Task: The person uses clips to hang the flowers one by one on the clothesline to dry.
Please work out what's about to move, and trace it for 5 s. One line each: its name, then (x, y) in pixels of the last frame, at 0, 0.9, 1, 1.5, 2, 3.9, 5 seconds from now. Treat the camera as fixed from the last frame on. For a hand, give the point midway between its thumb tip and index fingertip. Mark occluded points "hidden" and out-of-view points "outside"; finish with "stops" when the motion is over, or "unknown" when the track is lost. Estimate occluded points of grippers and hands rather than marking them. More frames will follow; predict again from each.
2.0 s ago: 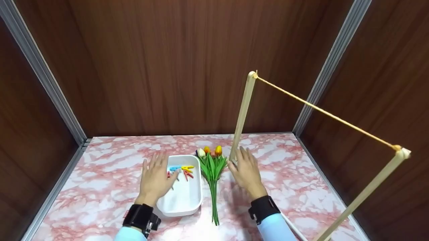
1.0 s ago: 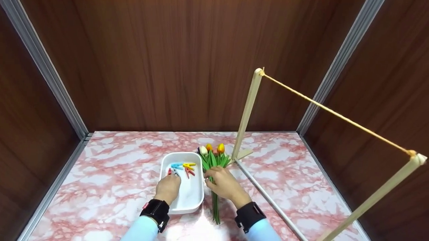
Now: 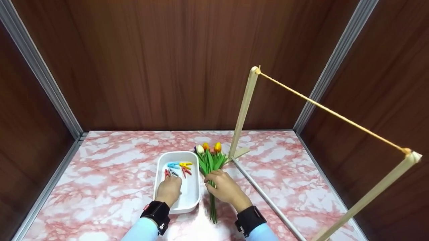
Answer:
gray clothespin: hidden (197, 162) (201, 161) (205, 162) (207, 161) (231, 170) (242, 156)
left hand: (181, 186) (201, 162) (204, 162) (208, 164) (210, 166) (222, 191) (226, 148)
right hand: (209, 180) (205, 157) (204, 157) (205, 160) (208, 158) (235, 160) (249, 145)

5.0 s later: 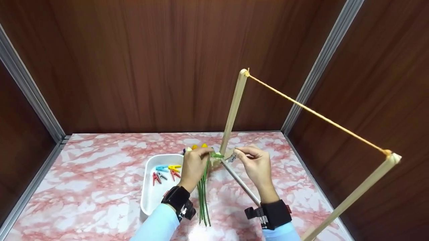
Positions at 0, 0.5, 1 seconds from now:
gray clothespin: (232, 158) (241, 140) (264, 84)
white tulip: (217, 157) (216, 145) (239, 123)
left hand: (216, 150) (221, 131) (245, 108)
right hand: (238, 148) (246, 130) (274, 71)

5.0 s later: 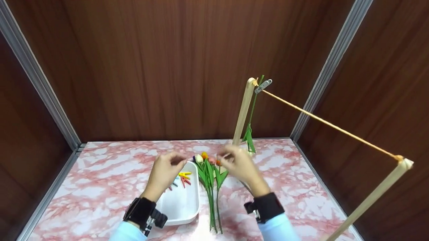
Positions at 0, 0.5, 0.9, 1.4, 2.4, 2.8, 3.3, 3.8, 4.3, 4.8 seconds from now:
red clothespin: hidden hidden hidden (171, 189) (188, 200) (189, 186) (204, 187) (207, 186) (210, 187) (223, 182)
left hand: (190, 157) (178, 181) (177, 186) (186, 200) (191, 200) (194, 185) (210, 188) (212, 188) (210, 190) (218, 200)
right hand: (220, 155) (217, 176) (215, 183) (220, 186) (218, 195) (219, 190) (207, 181) (207, 183) (212, 176) (226, 170)

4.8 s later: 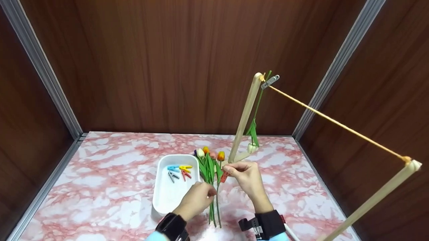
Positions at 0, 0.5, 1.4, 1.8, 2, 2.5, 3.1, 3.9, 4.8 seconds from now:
red clothespin: (225, 177) (233, 180) (234, 186) (237, 185) (239, 184) (247, 176) (250, 176) (262, 155) (290, 86)
orange tulip: (218, 185) (218, 185) (221, 183) (224, 181) (225, 178) (233, 164) (237, 169) (251, 159) (272, 118)
left hand: (219, 195) (219, 196) (225, 199) (226, 196) (227, 189) (232, 163) (240, 160) (250, 150) (274, 117)
right hand: (228, 165) (237, 168) (238, 175) (240, 174) (243, 172) (253, 165) (258, 165) (271, 146) (302, 72)

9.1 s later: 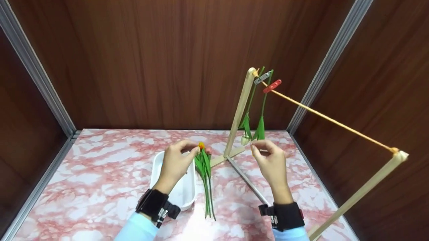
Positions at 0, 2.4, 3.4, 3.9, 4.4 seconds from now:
gray clothespin: hidden (181, 195) (205, 176) (207, 179) (211, 185)
left hand: (202, 144) (179, 187) (207, 180) (211, 183) (215, 185)
right hand: (256, 143) (212, 192) (208, 174) (207, 175) (212, 175)

